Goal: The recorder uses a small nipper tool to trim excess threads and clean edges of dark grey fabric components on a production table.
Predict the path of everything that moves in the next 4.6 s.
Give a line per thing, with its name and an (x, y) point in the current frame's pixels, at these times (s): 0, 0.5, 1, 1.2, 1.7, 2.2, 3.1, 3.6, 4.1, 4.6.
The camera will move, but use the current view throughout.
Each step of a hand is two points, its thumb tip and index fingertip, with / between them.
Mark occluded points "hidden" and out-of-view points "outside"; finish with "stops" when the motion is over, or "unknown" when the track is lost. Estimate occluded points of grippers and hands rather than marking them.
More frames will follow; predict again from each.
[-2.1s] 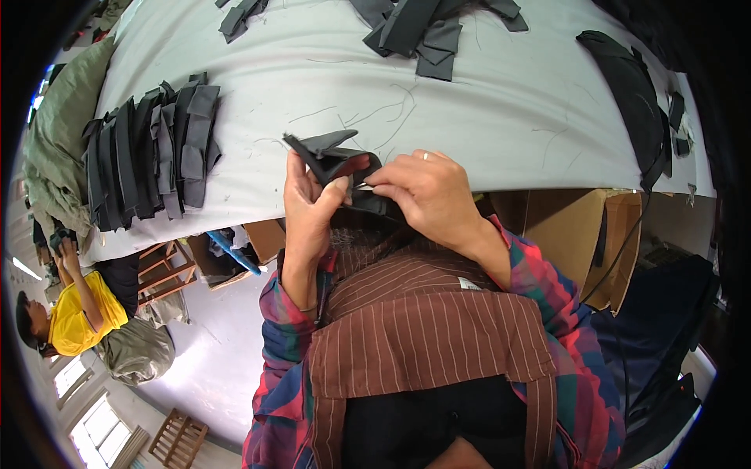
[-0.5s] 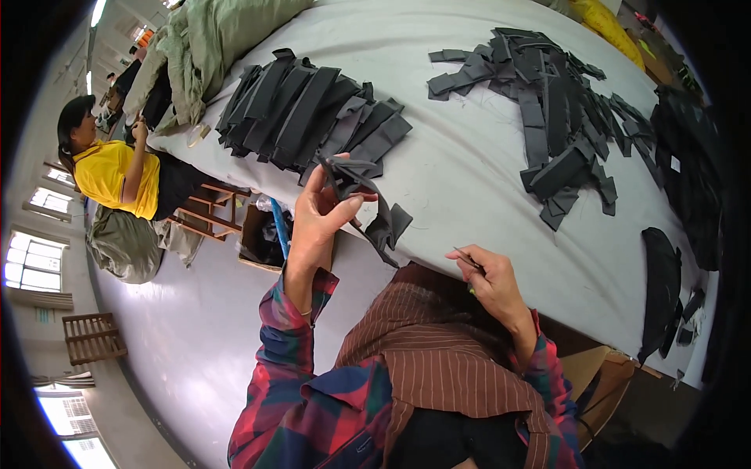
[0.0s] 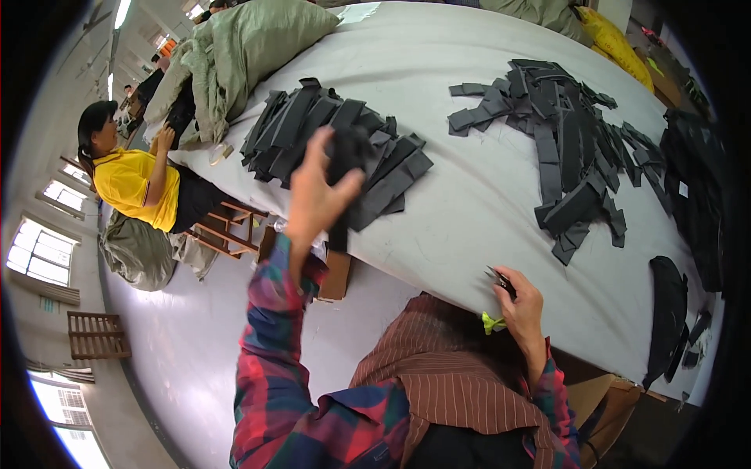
thread nipper with green ribbon: (503, 283) (499, 283) (539, 279) (536, 283) (546, 281) (509, 261) (498, 260) (504, 267) (561, 255) (537, 254)
dark grey fabric strip: (345, 170) (286, 115) (313, 115) (313, 115) hidden hidden hidden hidden hidden hidden
dark grey fabric strip: (574, 206) (574, 206) (574, 206) (571, 193) (508, 209) (488, 224) (496, 224) (498, 224) (504, 256) (509, 267)
dark grey fabric strip: hidden hidden hidden (566, 213) (545, 232) (566, 245) stops
left hand: (358, 174)/(328, 133) (291, 112)/(273, 106) (562, 208)/(559, 180) (555, 209)/(551, 175) (501, 228)/(495, 208) (482, 240)/(477, 220) (482, 225)/(485, 215) (479, 222)/(486, 213) (467, 266)/(483, 250) (477, 276)/(498, 258)
right hand: (495, 289)/(498, 270) (499, 289)/(500, 273) (532, 271)/(530, 268) (530, 273)/(529, 270) (537, 281)/(547, 263) (509, 270)/(514, 253) (497, 267)/(502, 255) (500, 270)/(501, 261) (553, 257)/(560, 241) (531, 250)/(533, 248)

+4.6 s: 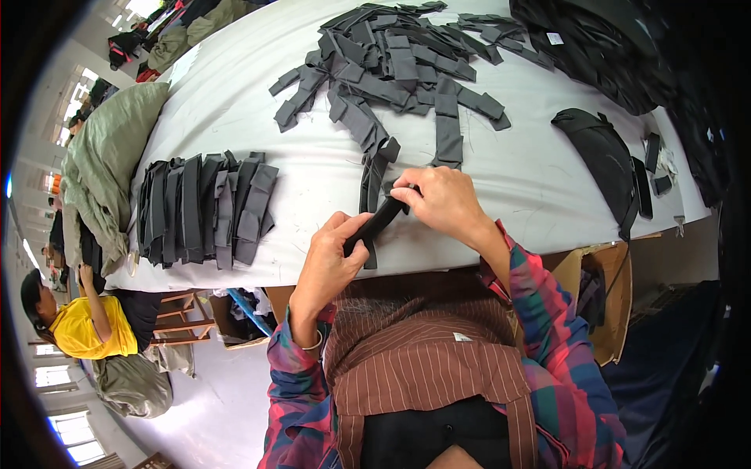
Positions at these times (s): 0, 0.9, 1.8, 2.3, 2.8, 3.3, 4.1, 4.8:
thread nipper with green ribbon: (410, 189) (442, 193) (394, 236) (390, 233) (413, 201) (421, 196) (407, 197) (412, 274)
dark grey fabric strip: (379, 220) (355, 196) (357, 210) (374, 208) (382, 219) (383, 223) (393, 229) (364, 220)
left hand: (359, 245)/(371, 216) (309, 241)/(344, 201) (322, 227)/(373, 211) (351, 234)/(389, 240) (358, 241)/(390, 245) (356, 249)/(393, 254) (369, 254)/(399, 262) (381, 252)/(379, 231)
right hand: (399, 189)/(404, 185) (417, 203)/(414, 197) (396, 237)/(391, 228) (390, 237)/(392, 228) (410, 205)/(416, 197) (419, 199)/(424, 190) (405, 201)/(409, 191) (397, 284)/(389, 274)

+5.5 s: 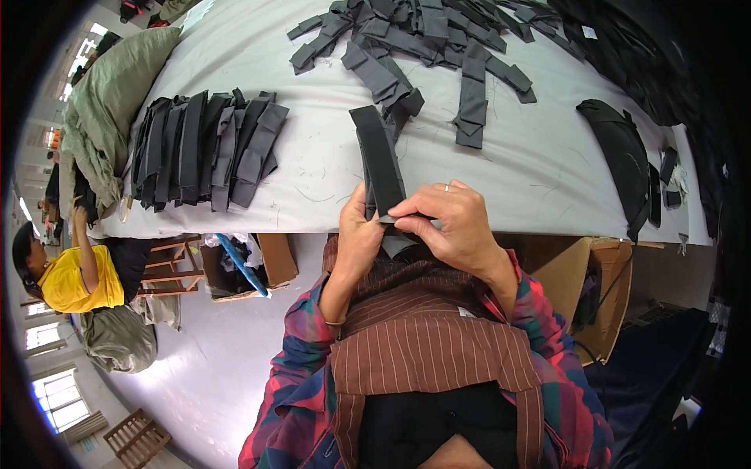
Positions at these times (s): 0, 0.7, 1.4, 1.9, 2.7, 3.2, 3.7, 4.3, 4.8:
thread nipper with green ribbon: (397, 219) (494, 160) (421, 195) (429, 190) (447, 226) (424, 207) (422, 220) stops
dark grey fabric strip: (380, 166) (427, 200) (404, 198) (405, 205) (388, 189) (396, 199) (395, 212) stops
left hand: (392, 200)/(392, 185) (394, 224)/(395, 208) (394, 207)/(393, 194) (400, 214)/(400, 203) (378, 200)/(382, 190) (382, 205)/(386, 192) (385, 216)/(392, 204) stops
right hand: (403, 224)/(399, 208) (464, 170)/(467, 178) (419, 205)/(420, 184) (413, 200)/(410, 181) (442, 239)/(440, 226) (429, 216)/(424, 197) (429, 228)/(425, 211) (432, 221)/(430, 205) (432, 226)/(430, 212)

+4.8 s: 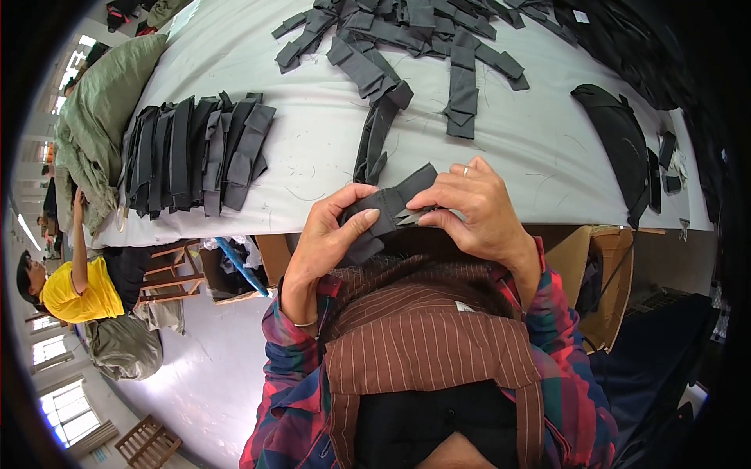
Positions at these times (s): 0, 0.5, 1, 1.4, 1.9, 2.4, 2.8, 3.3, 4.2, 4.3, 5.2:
thread nipper with green ribbon: (414, 215) (412, 222) (420, 190) (436, 184) (450, 182) (435, 194) (433, 198) (453, 202) (432, 194) (430, 194) (433, 208)
dark grey fabric strip: (386, 209) (386, 210) (387, 199) (387, 188) (391, 165) (406, 169) (411, 152) (435, 168) (381, 167) (382, 172) (373, 177)
left hand: (376, 212)/(379, 197) (377, 215)/(382, 202) (381, 217)/(379, 203) (373, 209)/(374, 196) (373, 187)/(370, 181) (397, 198)/(373, 153) (394, 205)/(389, 164) (417, 211)/(424, 177) (395, 204)/(393, 177) (393, 204)/(390, 175) (383, 196)/(376, 171)
right hand: (424, 221)/(421, 207) (423, 227)/(420, 213) (422, 198)/(421, 186) (428, 191)/(430, 178) (441, 191)/(442, 171) (433, 202)/(430, 182) (433, 202)/(427, 188) (446, 216)/(445, 187) (410, 199)/(409, 193) (406, 198)/(405, 191) (432, 218)/(434, 200)

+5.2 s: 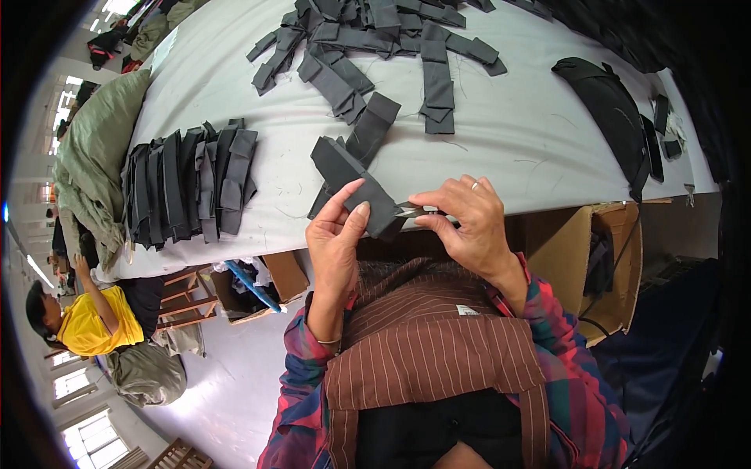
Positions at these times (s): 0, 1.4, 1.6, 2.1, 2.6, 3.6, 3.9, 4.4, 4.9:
thread nipper with green ribbon: (418, 211) (401, 215) (404, 213) (403, 222) (413, 220) (406, 192) (385, 201) (395, 187) (388, 190)
dark grey fabric strip: (356, 188) (345, 191) (346, 194) (344, 192) (332, 193) (370, 256) (371, 256) (376, 259) (379, 254)
left hand: (367, 205)/(359, 181) (359, 214)/(350, 181) (355, 213)/(346, 181) (359, 217)/(351, 183) (352, 223)/(342, 185) (348, 218)/(360, 195) (351, 217)/(365, 195) (355, 223)/(358, 193) (351, 214)/(371, 202)
right hand: (419, 222)/(417, 203) (408, 219)/(399, 202) (414, 222)/(405, 207) (414, 226)/(407, 213) (409, 234)/(403, 214) (391, 209)/(388, 182) (392, 208)/(384, 192) (398, 196)/(396, 182) (381, 198)/(381, 188)

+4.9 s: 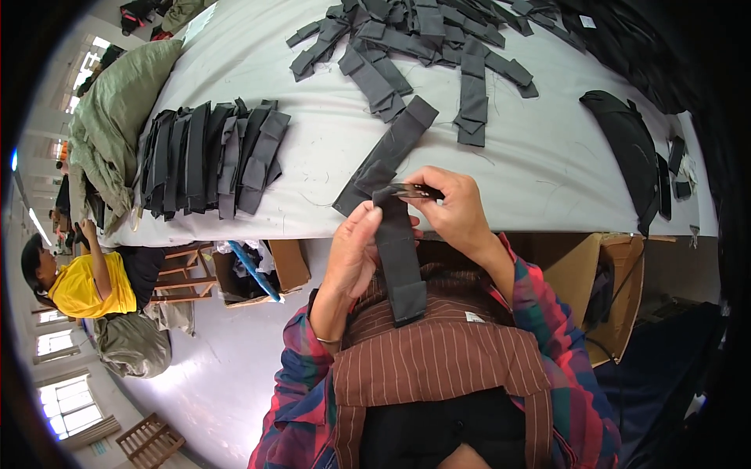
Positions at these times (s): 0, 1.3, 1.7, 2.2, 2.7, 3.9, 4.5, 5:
thread nipper with green ribbon: (415, 191) (393, 244) (392, 240) (408, 222) (447, 196) (441, 223) (431, 224) (430, 229)
dark grey fabric strip: (399, 252) (390, 261) (391, 262) (390, 261) (391, 262) (378, 209) (386, 188) (368, 193)
left hand: (378, 209)/(398, 200) (364, 204)/(369, 207) (370, 204)/(370, 205) (371, 205)/(370, 207) (355, 223)/(397, 208) (375, 197)/(331, 179) (372, 207)/(366, 175) (340, 184)/(355, 169)
right hand: (408, 198)/(409, 189) (393, 254)/(395, 235) (393, 250)/(394, 232) (403, 233)/(408, 216) (422, 202)/(423, 200) (422, 231)/(401, 210) (432, 224)/(404, 187) (437, 228)/(406, 212)

